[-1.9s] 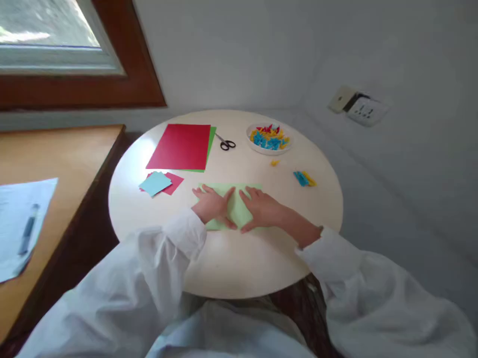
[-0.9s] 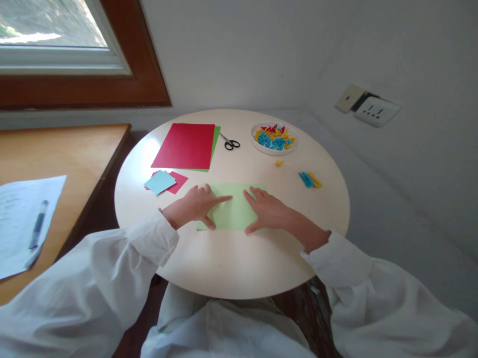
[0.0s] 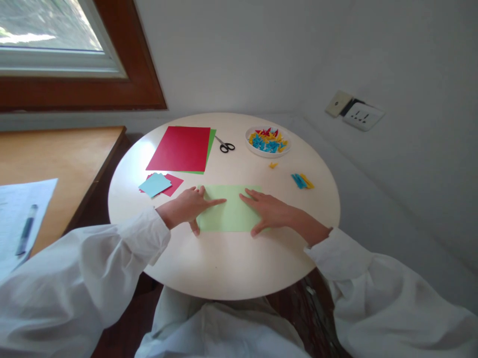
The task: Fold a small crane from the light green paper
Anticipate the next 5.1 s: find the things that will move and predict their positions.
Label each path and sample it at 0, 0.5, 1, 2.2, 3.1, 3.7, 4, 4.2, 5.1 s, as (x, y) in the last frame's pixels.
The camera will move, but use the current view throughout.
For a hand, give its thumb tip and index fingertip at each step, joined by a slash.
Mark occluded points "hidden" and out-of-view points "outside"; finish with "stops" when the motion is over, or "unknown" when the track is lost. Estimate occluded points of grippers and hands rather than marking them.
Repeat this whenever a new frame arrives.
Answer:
left hand: (196, 236)/(223, 199) (199, 238)/(225, 200) (239, 226)/(226, 192) (217, 223)/(218, 205) (227, 246)/(233, 226) (203, 251)/(209, 229) (203, 251)/(208, 229) (203, 251)/(209, 229) (229, 207)/(221, 189)
right hand: (250, 237)/(240, 196) (268, 241)/(243, 198) (242, 214)/(243, 195) (218, 246)/(218, 221) (256, 231)/(251, 213) (225, 244)/(222, 221) (225, 243)/(218, 228) (246, 235)/(239, 222) (266, 228)/(256, 220)

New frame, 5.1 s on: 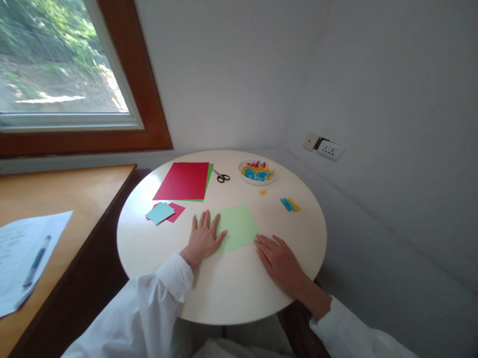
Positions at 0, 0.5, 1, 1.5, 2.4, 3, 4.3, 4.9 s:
light green paper sheet: (230, 228) (228, 225) (225, 230) (228, 228) (232, 227) (229, 227) (223, 220) (222, 222)
left hand: (226, 231)/(219, 215) (218, 230)/(217, 214) (215, 231)/(207, 216) (218, 227)/(213, 213) (221, 229)/(214, 213) (209, 232)/(209, 218) (227, 239)/(224, 243) (223, 241)/(224, 245)
right hand: (260, 249)/(252, 243) (215, 221)/(216, 209) (236, 222)/(238, 210) (237, 221)/(239, 209) (251, 217)/(249, 205) (252, 218)/(248, 209) (237, 236)/(233, 239) (239, 238)/(238, 242)

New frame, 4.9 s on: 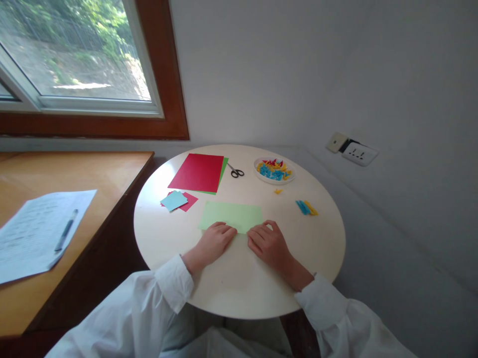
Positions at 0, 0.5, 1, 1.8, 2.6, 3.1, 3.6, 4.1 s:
light green paper sheet: (234, 217) (226, 214) (236, 220) (229, 223) (235, 222) (258, 219) (224, 225) (227, 229)
left hand: (234, 235)/(233, 240) (224, 229)/(228, 232) (229, 235)/(232, 237) (235, 239)/(236, 243) (215, 236)/(216, 243) (193, 228)/(194, 234) (223, 225)/(230, 229) (215, 234)/(219, 221)
right hand: (250, 235)/(248, 239) (279, 230)/(275, 234) (263, 232)/(260, 225) (246, 237)/(244, 241) (266, 228)/(264, 232) (287, 215)/(285, 219) (236, 256)/(227, 254) (253, 218)/(249, 214)

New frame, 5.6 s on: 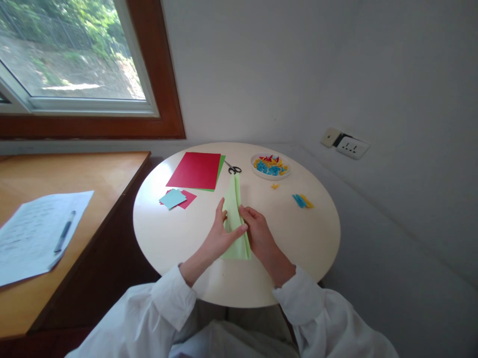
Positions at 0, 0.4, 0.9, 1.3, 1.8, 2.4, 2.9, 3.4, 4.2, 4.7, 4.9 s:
light green paper sheet: (235, 219) (228, 215) (233, 220) (236, 227) (236, 229) (238, 228) (234, 225) (224, 219) stops
left hand: (247, 223)/(224, 199) (217, 218)/(216, 199) (194, 220)/(181, 197) (223, 228)/(228, 214) (226, 240)/(231, 226) (228, 228)/(230, 227) (220, 241)/(228, 235) (190, 217)/(200, 210) (229, 267)/(235, 244) stops
right hand: (237, 208)/(237, 215) (246, 205)/(249, 213) (274, 208)/(276, 214) (277, 213)/(280, 220) (274, 212)/(277, 219) (270, 201)/(275, 208) (253, 195)/(238, 198) (241, 225)/(234, 224) (240, 237)/(242, 235) (242, 235)/(244, 232) (244, 231)/(245, 228)

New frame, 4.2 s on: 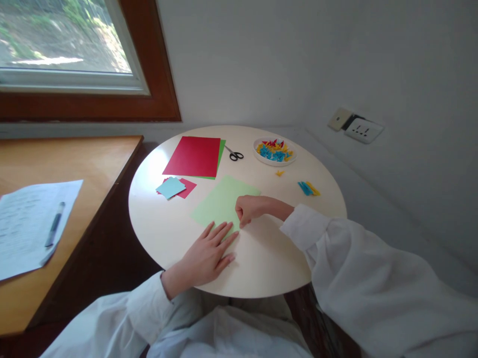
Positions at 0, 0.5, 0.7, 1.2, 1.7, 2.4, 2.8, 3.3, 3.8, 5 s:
light green paper sheet: (225, 207) (224, 207) (224, 207) (224, 206) (225, 206) (225, 205) (224, 206) (225, 206) (225, 206) (247, 217)
right hand: (244, 227)/(245, 225) (246, 225)/(247, 222) (248, 221)/(249, 218) (254, 211)/(254, 209) (261, 200)/(262, 198) (258, 202)/(257, 200) (261, 196)/(259, 195) (263, 192)/(261, 191) (268, 187)/(265, 188) (255, 240)/(251, 238)

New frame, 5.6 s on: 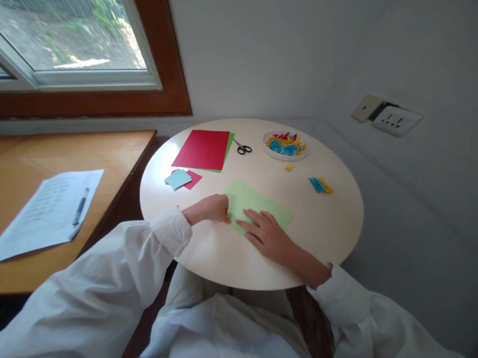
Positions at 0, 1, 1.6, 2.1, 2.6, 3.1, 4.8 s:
left hand: (227, 223)/(223, 221) (218, 217)/(212, 216) (216, 216)/(210, 214) unknown
right hand: (248, 232)/(236, 224) (249, 233)/(238, 225) (248, 233)/(238, 225) (249, 233)/(239, 225) (249, 233)/(238, 225) (249, 233)/(238, 225) (260, 206)/(262, 204)

